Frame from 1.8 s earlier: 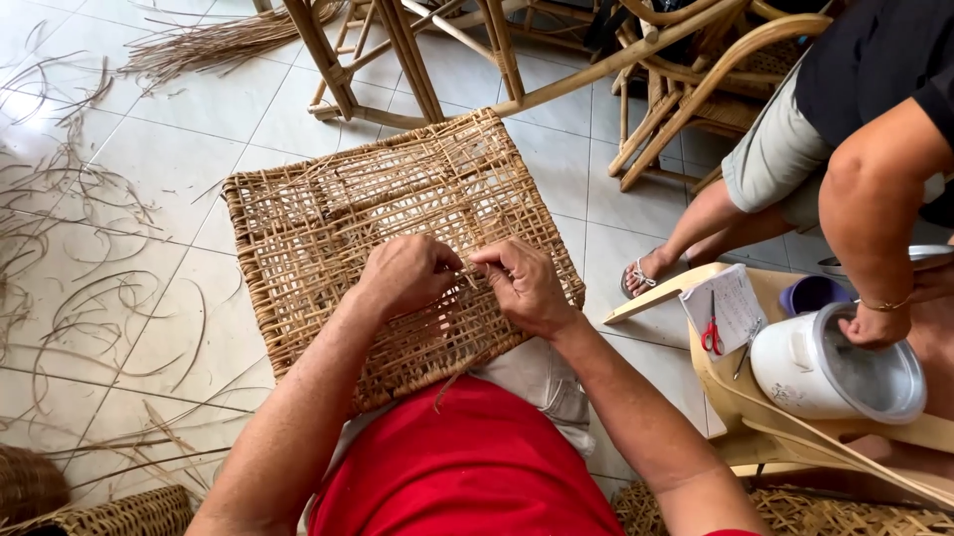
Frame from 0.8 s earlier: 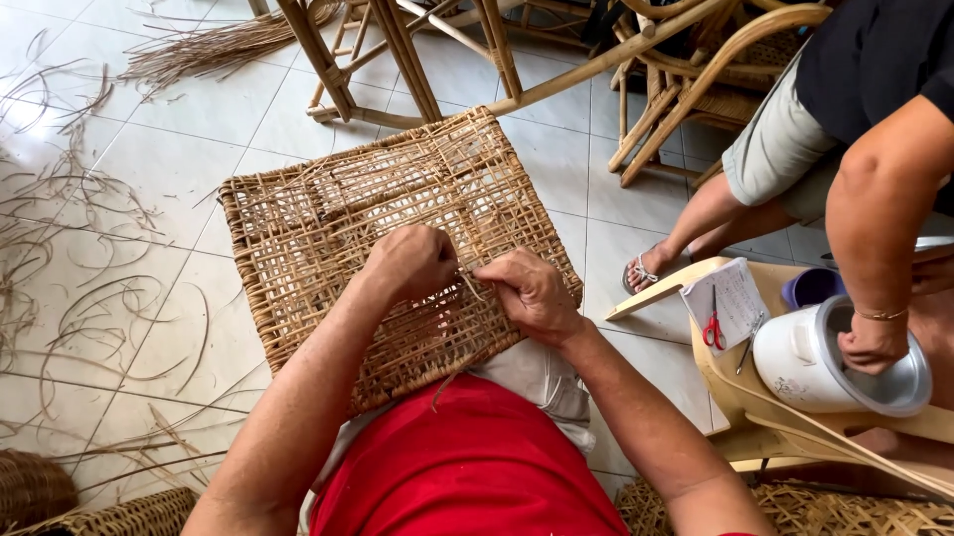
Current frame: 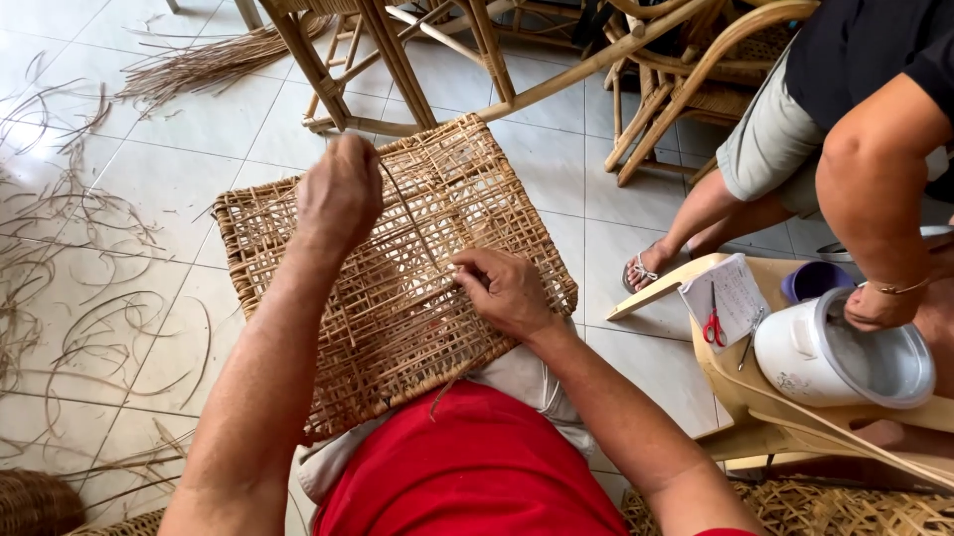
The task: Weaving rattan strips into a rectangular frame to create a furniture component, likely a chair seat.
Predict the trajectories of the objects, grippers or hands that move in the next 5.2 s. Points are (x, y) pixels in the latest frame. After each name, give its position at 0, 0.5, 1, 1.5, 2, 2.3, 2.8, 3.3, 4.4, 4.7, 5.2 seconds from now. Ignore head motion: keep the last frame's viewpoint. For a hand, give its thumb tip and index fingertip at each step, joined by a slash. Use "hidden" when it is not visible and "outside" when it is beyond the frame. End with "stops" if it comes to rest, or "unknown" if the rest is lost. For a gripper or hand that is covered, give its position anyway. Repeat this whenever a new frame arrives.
thin rattan strip: (408, 214) (441, 202) (441, 232) (446, 235) (441, 232) (444, 233) (445, 227) (448, 217) (447, 244) (453, 253) (454, 254)
left hand: (372, 161)/(369, 161) (429, 143)/(425, 143) (454, 317)/(451, 299) (451, 321)/(458, 292) (452, 321)/(458, 297) (451, 321)/(465, 292) (452, 327)/(458, 298) (431, 281)/(435, 266) (439, 273)/(433, 273) stops
right hand: (460, 276)/(453, 265) (444, 261)/(444, 261) (441, 253)/(444, 260) (442, 251)/(453, 259) (441, 253)/(452, 260) (444, 251)/(454, 257) (440, 228)/(443, 232) (445, 212)/(440, 195) (444, 217)/(435, 212) (451, 229)/(446, 222) (459, 228)/(457, 222)

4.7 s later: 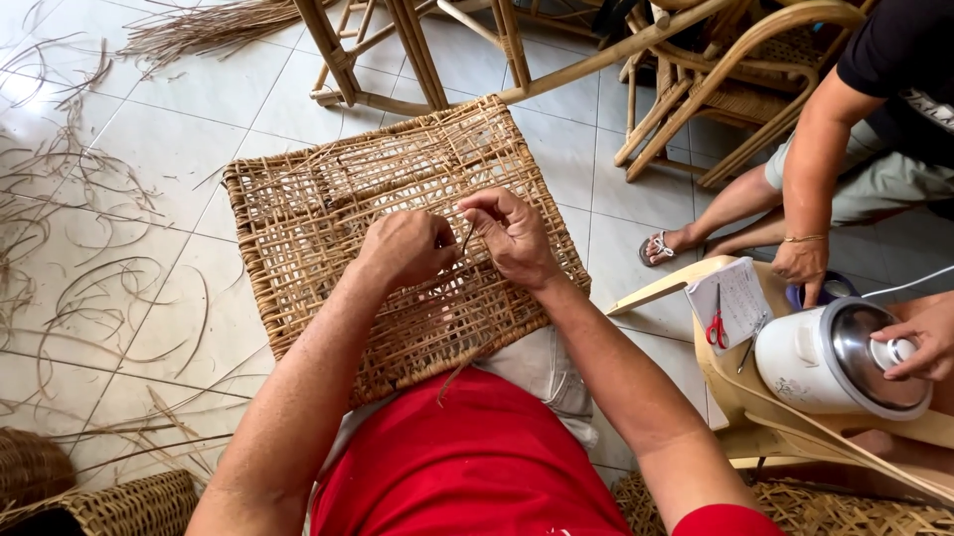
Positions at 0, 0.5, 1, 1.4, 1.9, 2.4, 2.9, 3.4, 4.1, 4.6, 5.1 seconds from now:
thin rattan strip: (467, 237) (468, 239) (466, 235) (464, 235) (457, 241) (442, 227) (443, 225) (427, 210) (458, 184) (431, 212) (413, 190)
left hand: (450, 257)/(443, 254) (456, 258)/(448, 255) (448, 256)/(444, 255) (449, 257)/(449, 255) (445, 237)/(440, 242) (427, 196)/(421, 202) (433, 202)/(427, 206) (407, 117)/(401, 124) (434, 260)/(437, 252) (451, 279)/(450, 270) (436, 290)/(450, 272)
right hand: (466, 213)/(462, 206) (475, 212)/(473, 206) (473, 217)/(469, 211) (463, 227)/(464, 223) (464, 246)/(458, 246) (454, 238)/(447, 227) (448, 249)/(447, 238) (459, 255)/(440, 244) (452, 213)/(460, 222) (432, 223)/(436, 223) (428, 220)/(430, 206)

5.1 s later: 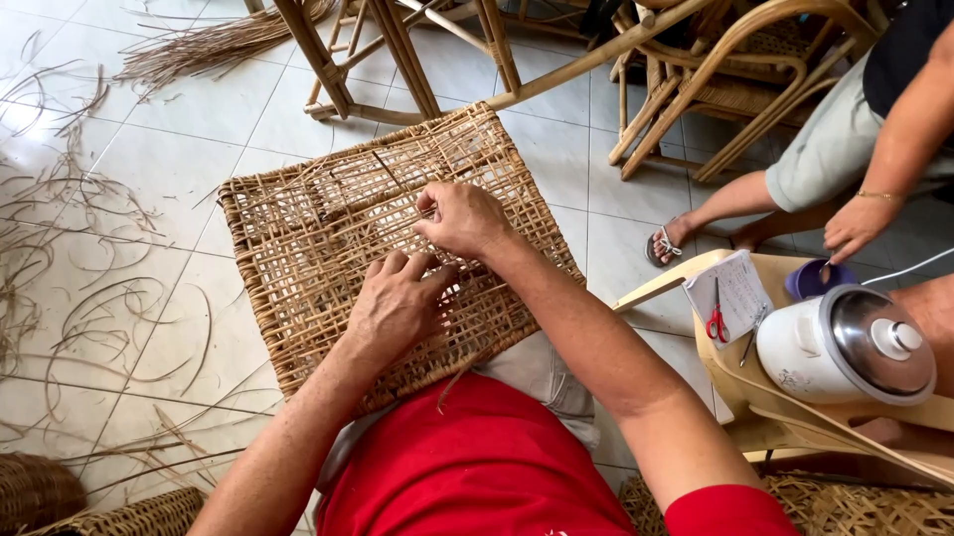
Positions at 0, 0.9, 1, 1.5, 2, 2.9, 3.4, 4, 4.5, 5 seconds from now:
thin rattan strip: (408, 197) (405, 196) (403, 203) (405, 181) (416, 181) (413, 175) (447, 194) (443, 188) (455, 224) (453, 227)
left hand: (435, 294)/(448, 276) (434, 293)/(453, 273) (434, 292)/(452, 274) (448, 306)/(457, 273) (455, 319)/(459, 271) (448, 304)/(460, 270) (428, 261)/(440, 252) (432, 248)/(433, 243) (425, 235)/(424, 234) (422, 230)/(423, 237)
right hand: (424, 226)/(426, 212) (419, 211)/(416, 207) (420, 209)/(412, 210) (411, 196)/(412, 177) (426, 186)/(424, 190) (417, 186)/(414, 185) (441, 180)/(442, 166) (448, 190)/(430, 178) (452, 203)/(446, 186) (456, 224)/(448, 214)

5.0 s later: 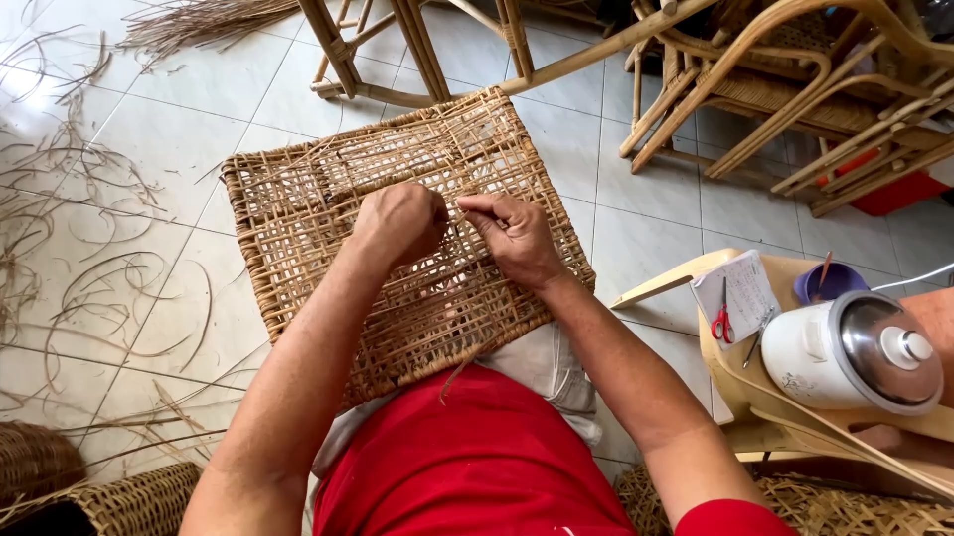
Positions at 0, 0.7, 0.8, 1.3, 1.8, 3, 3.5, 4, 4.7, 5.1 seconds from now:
left hand: (427, 220)/(428, 226) (436, 230)/(444, 229) (437, 227)/(446, 226) (441, 230)/(445, 225) (448, 228)/(442, 224) (435, 230)/(437, 225) (439, 224)/(434, 230) (433, 227)/(432, 227) stops
right hand: (462, 214)/(455, 204) (458, 205)/(452, 196) (460, 204)/(455, 195) (460, 202)/(456, 198) (465, 221)/(457, 227) (464, 221)/(459, 233) (463, 226)/(455, 233) (469, 218)/(459, 220) (459, 207)/(458, 208) (460, 206)/(459, 206)

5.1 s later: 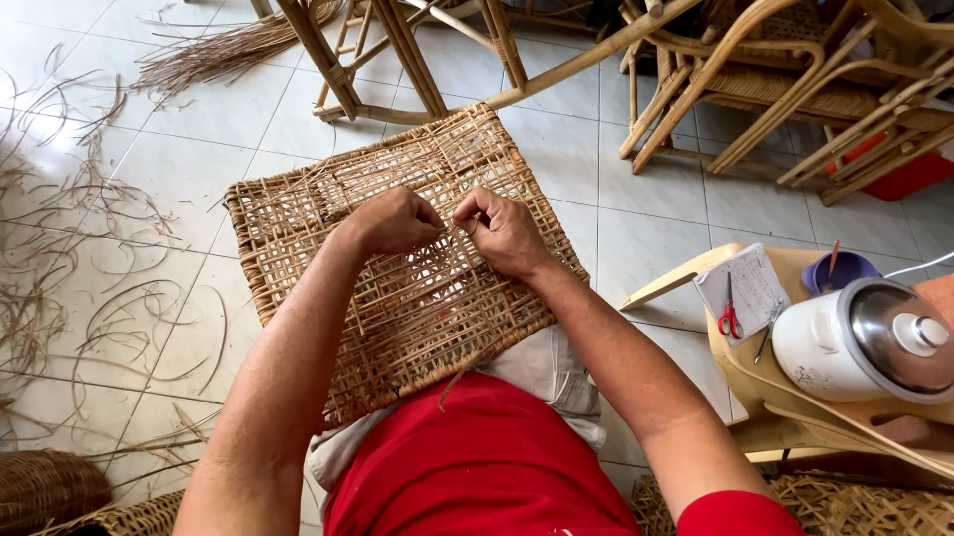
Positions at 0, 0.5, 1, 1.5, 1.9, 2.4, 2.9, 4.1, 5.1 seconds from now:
thin rattan strip: (452, 228) (449, 229) (453, 224) (455, 224) (453, 224) (445, 232) (431, 200) (440, 189) (435, 209)
left hand: (435, 242)/(442, 239) (443, 235)/(435, 237) (435, 245)/(440, 237) (432, 246)/(440, 239) (434, 246)/(438, 240) (436, 232)/(434, 236) (410, 135)/(401, 138) (437, 149)/(424, 149) (451, 271)/(445, 250)
right hand: (454, 215)/(452, 215) (456, 224)/(451, 225) (454, 216)/(452, 218) (445, 212)/(448, 207) (447, 208)/(447, 210) (452, 226)/(446, 238) (463, 231)/(443, 208) (445, 219)/(442, 209) (433, 199)/(440, 207)

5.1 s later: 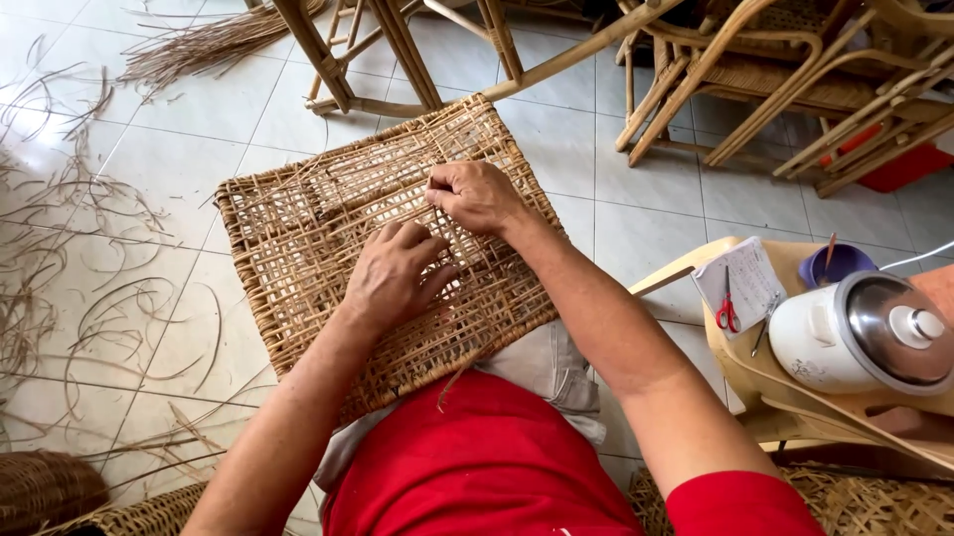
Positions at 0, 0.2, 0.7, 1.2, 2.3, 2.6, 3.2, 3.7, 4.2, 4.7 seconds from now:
thin rattan strip: (434, 205) (429, 180) (431, 185) (424, 191) (436, 205) (440, 209) (439, 207) (441, 213) (430, 205) (419, 202)
left hand: (450, 267)/(445, 246) (453, 267)/(447, 248) (453, 268)/(447, 249) (416, 228)/(418, 226) (425, 226)/(420, 225) (428, 230)/(435, 227) (428, 230)/(437, 221) (432, 229)/(435, 223) (416, 181)/(415, 191) (413, 169)/(406, 172)
right hand: (432, 195)/(439, 203) (433, 192)/(439, 199) (431, 198)/(431, 201) (431, 192)/(429, 188) (444, 202)/(437, 202) (441, 211)/(433, 202) (444, 203)/(437, 194) (450, 213)/(440, 212) (441, 211)/(432, 208) (425, 216)/(424, 202)

